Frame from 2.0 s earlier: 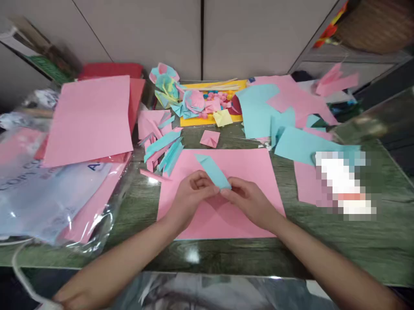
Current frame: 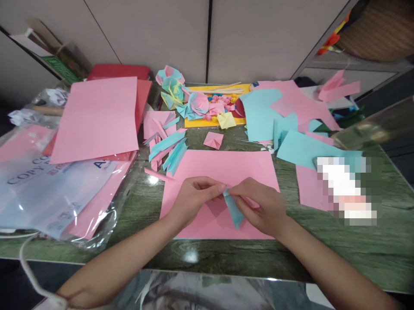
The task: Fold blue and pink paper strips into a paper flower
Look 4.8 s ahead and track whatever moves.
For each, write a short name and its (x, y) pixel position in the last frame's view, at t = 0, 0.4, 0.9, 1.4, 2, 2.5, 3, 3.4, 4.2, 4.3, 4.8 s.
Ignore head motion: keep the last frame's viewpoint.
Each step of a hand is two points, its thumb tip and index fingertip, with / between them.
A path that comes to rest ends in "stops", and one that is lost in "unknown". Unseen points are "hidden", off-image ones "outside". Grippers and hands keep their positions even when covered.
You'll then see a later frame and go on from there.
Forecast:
folded blue paper strip: (233, 208) (232, 204) (232, 206) (231, 201) (230, 203) (231, 205) (232, 208) (233, 212) (229, 222) stops
left hand: (222, 187)/(225, 190) (224, 186)/(224, 189) (221, 185)/(224, 191) (225, 188)/(222, 193) (223, 187)/(220, 192) (224, 190)/(222, 194) (225, 192)/(222, 194) (222, 190)/(221, 193) (223, 196)/(223, 200) (223, 195)/(222, 199) (223, 195)/(219, 196)
right hand: (238, 198)/(228, 197) (232, 189)/(230, 192) (231, 190)/(230, 194) (231, 191)/(231, 192) (231, 191)/(231, 196) (230, 192)/(230, 196) (229, 192)/(233, 198) (228, 194)/(231, 200) (226, 198)/(231, 204) (226, 199)/(230, 204) (228, 200)/(234, 206)

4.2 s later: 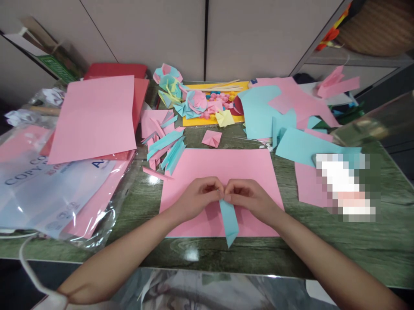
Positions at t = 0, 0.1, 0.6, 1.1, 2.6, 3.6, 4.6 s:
folded blue paper strip: (228, 220) (226, 219) (226, 218) (222, 183) (220, 185) stops
left hand: (222, 195)/(222, 198) (222, 193)/(221, 197) (222, 193)/(218, 194) (212, 180)/(216, 170) (208, 191)/(212, 189) (209, 192)/(208, 189) (208, 189)/(207, 190)
right hand: (225, 196)/(230, 202) (225, 197)/(229, 203) (227, 198)/(233, 204) (236, 179)/(237, 187) (238, 188)/(231, 184) (237, 185)/(234, 183) (235, 185)/(236, 184)

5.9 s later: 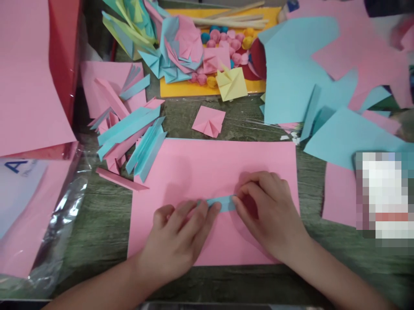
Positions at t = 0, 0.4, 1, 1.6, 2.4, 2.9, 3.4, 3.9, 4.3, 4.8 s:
folded blue paper strip: (219, 204) (215, 203) (213, 204) (215, 206) (223, 207) (245, 198) (291, 188) (242, 195) (228, 166) (223, 208)
left hand: (199, 224)/(216, 210) (199, 236)/(216, 215) (218, 232)/(225, 208) (200, 235)/(202, 212) (201, 218)/(206, 210) (219, 206)/(219, 207) (200, 188)/(210, 174) (210, 196)/(217, 193) (197, 177)/(197, 175) (197, 219)/(210, 218)
right hand: (238, 199)/(241, 198) (238, 198)/(241, 198) (236, 202)/(241, 200) (243, 200)/(242, 199) (251, 200)/(249, 201) (278, 200)/(281, 172) (293, 196)/(291, 197) (259, 219)/(257, 212) (303, 192)/(310, 179) (246, 215)/(238, 211)

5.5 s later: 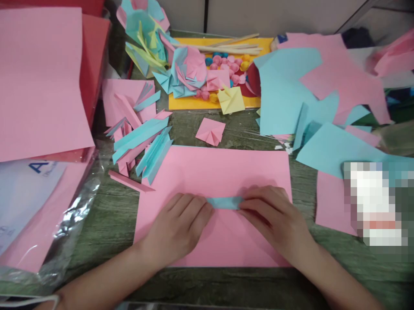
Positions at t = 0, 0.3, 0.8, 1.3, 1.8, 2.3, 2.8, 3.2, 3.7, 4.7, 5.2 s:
left hand: (203, 216)/(210, 209) (207, 210)/(211, 205) (207, 206)/(209, 203) (207, 204)/(206, 206) (205, 202)/(204, 205) (205, 203)/(205, 202) (204, 200)/(212, 197) (205, 202)/(218, 201) (206, 218)/(219, 209) (217, 232)/(225, 208) (203, 223)/(212, 207)
right hand: (245, 210)/(241, 208) (246, 204)/(244, 201) (243, 201)/(243, 201) (242, 200)/(243, 199) (242, 198)/(245, 200) (241, 198)/(246, 200) (243, 197)/(245, 200) (242, 198)/(248, 200) (241, 199)/(251, 202) (246, 201)/(252, 203) (244, 202)/(246, 198)

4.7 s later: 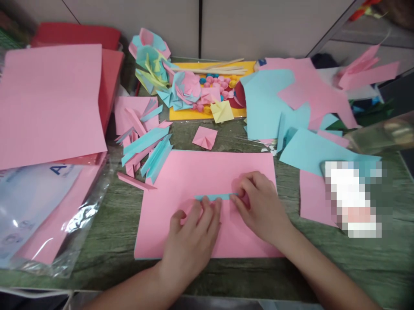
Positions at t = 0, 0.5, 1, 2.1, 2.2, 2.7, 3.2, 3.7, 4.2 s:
folded blue paper strip: (213, 197) (218, 198) (217, 201) (213, 189) (213, 190) (213, 187) (214, 191) (213, 192) (205, 193)
left hand: (211, 224)/(218, 203) (199, 215)/(207, 202) (201, 191)/(205, 193) (203, 196)/(204, 185) (201, 195)/(201, 187) (201, 190)/(202, 183) (203, 198)/(204, 191) (203, 196)/(199, 180) (209, 199)/(206, 181)
right hand: (236, 196)/(242, 197) (235, 197)/(236, 194) (232, 201)/(226, 195) (228, 193)/(228, 189) (228, 193)/(227, 189) (232, 194)/(224, 187) (230, 204)/(226, 189) (226, 201)/(226, 194) (219, 205)/(218, 197)

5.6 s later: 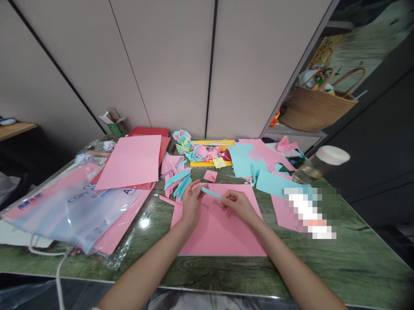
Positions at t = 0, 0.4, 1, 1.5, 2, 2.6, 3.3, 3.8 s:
folded blue paper strip: (212, 193) (214, 192) (210, 188) (176, 168) (204, 185) (213, 192) (214, 194) (214, 197)
folded blue paper strip: (184, 189) (184, 189) (184, 189) (182, 189) (217, 188) (215, 191) (216, 194) (216, 197)
left hand: (200, 185)/(201, 181) (216, 195)/(215, 199) (209, 188)/(208, 188) (177, 170)/(177, 166) (205, 188)/(207, 184) (215, 197)/(219, 191) (216, 197)/(220, 192) (216, 199)/(213, 193)
right hand: (223, 198)/(224, 203) (221, 202)/(223, 206) (216, 207)/(217, 209) (187, 189)/(185, 187) (221, 190)/(221, 188) (220, 195)/(218, 193) (218, 194)/(220, 190) (217, 195)/(215, 198)

